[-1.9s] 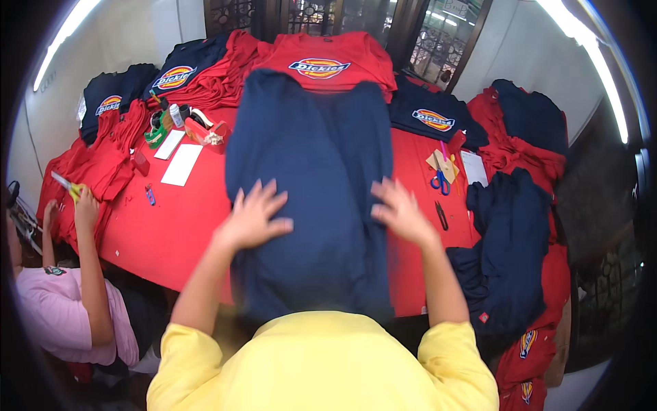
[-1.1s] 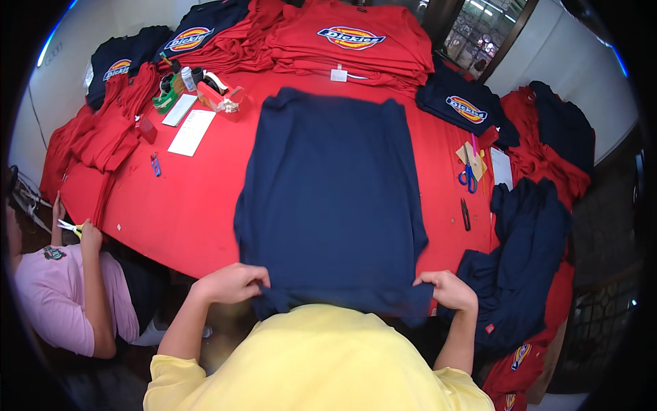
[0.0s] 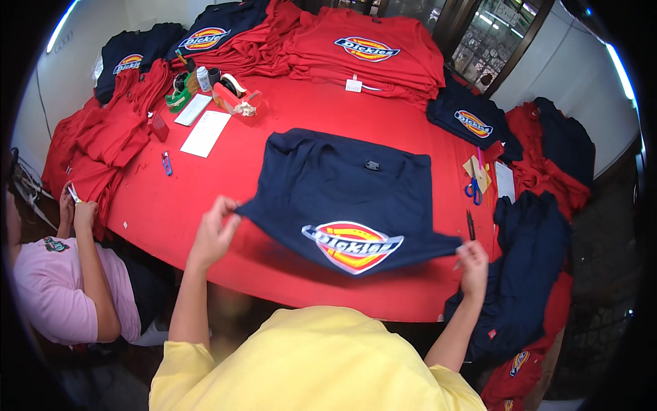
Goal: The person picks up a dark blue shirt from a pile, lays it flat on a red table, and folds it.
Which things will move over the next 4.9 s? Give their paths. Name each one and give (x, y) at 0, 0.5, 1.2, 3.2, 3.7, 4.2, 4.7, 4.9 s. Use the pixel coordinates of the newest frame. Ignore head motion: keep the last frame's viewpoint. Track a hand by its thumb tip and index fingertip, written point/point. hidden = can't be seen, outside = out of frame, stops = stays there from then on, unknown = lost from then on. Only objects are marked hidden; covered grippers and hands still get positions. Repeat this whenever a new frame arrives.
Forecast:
navy Dickies sleeveless shirt: (347, 206) (340, 141) (396, 105) (512, 87) (479, 119) stops
navy Dickies sleeveless shirt: (513, 267) (513, 267) (513, 267) (513, 267) (513, 267) (517, 261) (358, 257) (321, 267)
left hand: (238, 218)/(235, 212) (152, 60)/(155, 63) (280, 157)/(273, 152) (461, 58)/(459, 53) (391, 178)/(380, 156) (330, 243)/(321, 224) (298, 245)/(296, 230) (225, 262)/(226, 252)
right hand: (460, 248)/(462, 251) (572, 167)/(568, 148) (435, 268)/(434, 268) (559, 132)/(557, 128) (545, 192)/(547, 193) (552, 253)/(552, 258) (358, 252)/(361, 227) (347, 288)/(357, 263)

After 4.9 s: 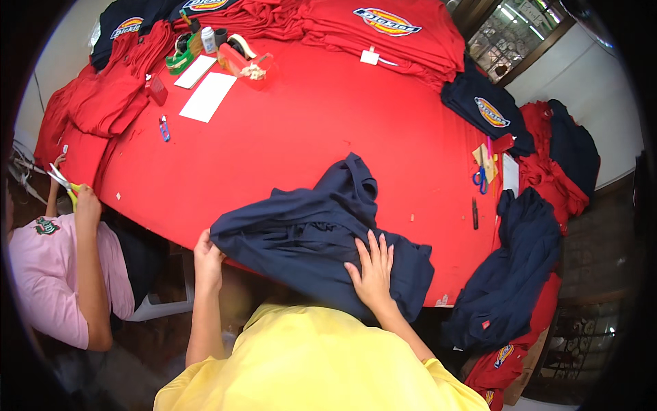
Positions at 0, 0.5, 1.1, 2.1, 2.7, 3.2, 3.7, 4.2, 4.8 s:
navy Dickies sleeveless shirt: (320, 241) (316, 248) (178, 282) (288, 307) (243, 316) (235, 317) (280, 293) (327, 281) (349, 228)
left hand: (221, 236)/(222, 226) (314, 232)/(317, 215) (59, 255)/(55, 241) (243, 362)/(257, 355) (231, 332)/(226, 296) (182, 370)/(153, 360) (185, 297)/(168, 246) (218, 251)/(221, 225) (307, 130)/(301, 127)
right hand: (347, 266)/(359, 240) (339, 171)/(346, 162) (287, 333)/(286, 315) (260, 163)/(288, 135) (260, 273)/(203, 258) (335, 295)/(330, 279) (407, 313)/(363, 316) (446, 300)/(436, 284) (433, 160)/(440, 157)

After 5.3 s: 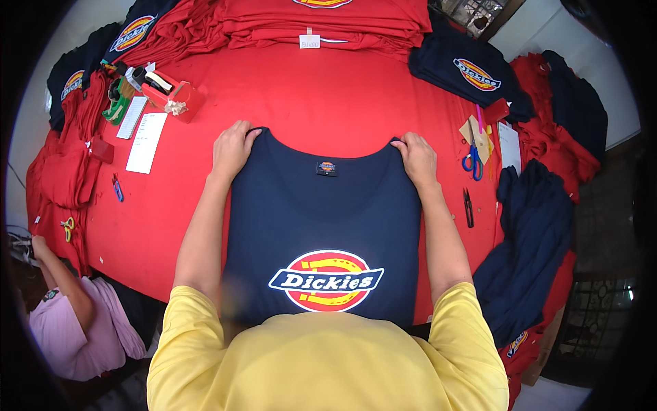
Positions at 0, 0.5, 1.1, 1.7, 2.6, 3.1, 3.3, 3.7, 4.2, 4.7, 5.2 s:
navy Dickies sleeveless shirt: (324, 241) (323, 246) (323, 245) (327, 248) (323, 242) (338, 241) (348, 242) (339, 244) (341, 244) (323, 245) (326, 254)
black thread snips: (468, 208) (468, 208) (468, 208) (468, 208) (468, 208) (468, 208) (468, 206) (441, 193) (406, 168) (465, 191) (465, 191)
left hand: (257, 130)/(248, 132) (265, 143)/(257, 141) (324, 192)/(330, 172) (326, 203)/(333, 181) (303, 183)/(301, 158) (385, 155)/(378, 145) (391, 157)/(384, 147) (388, 168)/(384, 154) (391, 169)/(391, 148) (231, 153)/(220, 159) (254, 175)/(272, 169)
right hand: (395, 145)/(406, 145) (391, 150)/(397, 154) (364, 152)/(373, 147) (337, 164)/(347, 159) (365, 190)/(359, 169) (459, 197)/(470, 188) (461, 207)/(470, 200) (441, 190)/(440, 185) (403, 173)/(406, 165) (433, 175)/(440, 175) (421, 175)/(388, 177)

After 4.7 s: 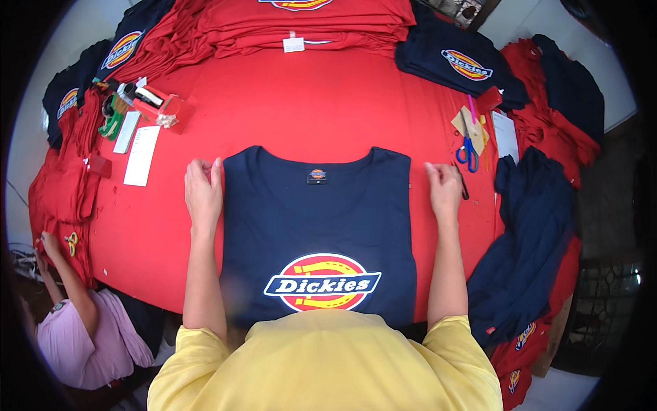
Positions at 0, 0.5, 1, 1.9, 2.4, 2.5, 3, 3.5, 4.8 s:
navy Dickies sleeveless shirt: (318, 247) (321, 256) (322, 249) (318, 242) (315, 267) (315, 270) (313, 268) (319, 260) (322, 243)
left hand: (220, 162)/(211, 168) (243, 182)/(260, 175) (243, 174)/(231, 182) (231, 136)/(248, 135) (328, 327)/(333, 260) (326, 339)/(335, 264) (321, 301)/(321, 258) (305, 249)/(317, 234) (262, 283)/(264, 271)
right hand: (427, 168)/(435, 168) (413, 169)/(379, 173) (413, 163)/(394, 162) (409, 148)/(396, 144) (325, 318)/(320, 264) (327, 325)/(318, 267) (328, 305)/(324, 253) (340, 204)/(331, 203) (286, 281)/(288, 276)

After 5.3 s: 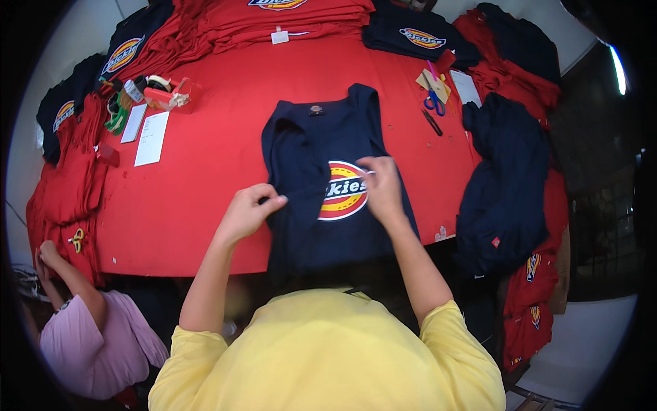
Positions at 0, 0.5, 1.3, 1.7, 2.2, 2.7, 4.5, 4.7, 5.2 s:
navy Dickies sleeveless shirt: (334, 185) (329, 175) (330, 176) (331, 197) (327, 135) (326, 148) (326, 148) (330, 146) (334, 140)
left hand: (283, 200)/(276, 204) (319, 194)/(330, 181) (343, 201)/(342, 195) (214, 202)/(213, 204) (282, 91)/(263, 62) (320, 217)/(311, 188) (334, 225)/(335, 201) (339, 228)/(343, 217) (308, 142)/(307, 133)
right hand: (364, 174)/(365, 163) (348, 192)/(342, 186) (360, 199)/(360, 194) (450, 193)/(448, 190) (396, 98)/(403, 76) (341, 214)/(343, 189) (387, 202)/(382, 185) (432, 201)/(431, 195) (411, 212)/(417, 216)

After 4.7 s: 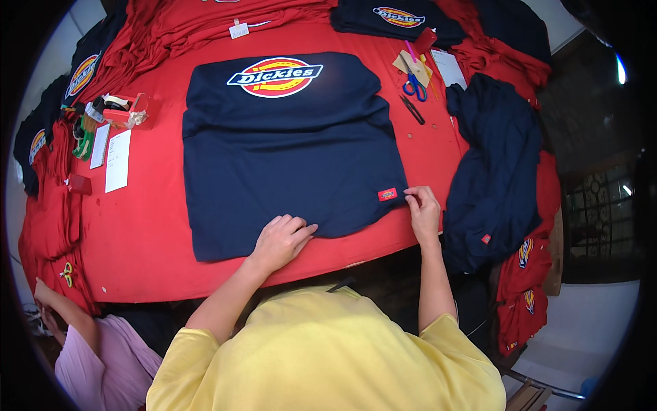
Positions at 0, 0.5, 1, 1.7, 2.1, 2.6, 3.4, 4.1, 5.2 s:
navy Dickies sleeveless shirt: (293, 152) (293, 150) (286, 136) (291, 145) (288, 145) (285, 143) (294, 147) (290, 178) (271, 175)
black thread snips: (412, 110) (412, 110) (412, 110) (382, 202) (370, 200) (377, 188) (410, 207) (428, 218) hidden
left hand: (313, 238)/(315, 226) (264, 156)/(261, 147) (334, 192)/(339, 184) (346, 194)/(347, 188) (345, 193)/(346, 189) (340, 190)/(342, 181) (197, 248)/(189, 237) (178, 264)/(181, 253) (108, 151)/(107, 132)
right hand: (412, 197)/(411, 190) (389, 215)/(395, 218) (391, 145)/(390, 145) (371, 203)/(372, 194) (362, 201)/(364, 198) (363, 198)/(368, 189) (409, 196)/(410, 187) (416, 220)/(413, 210) (420, 86)/(410, 76)

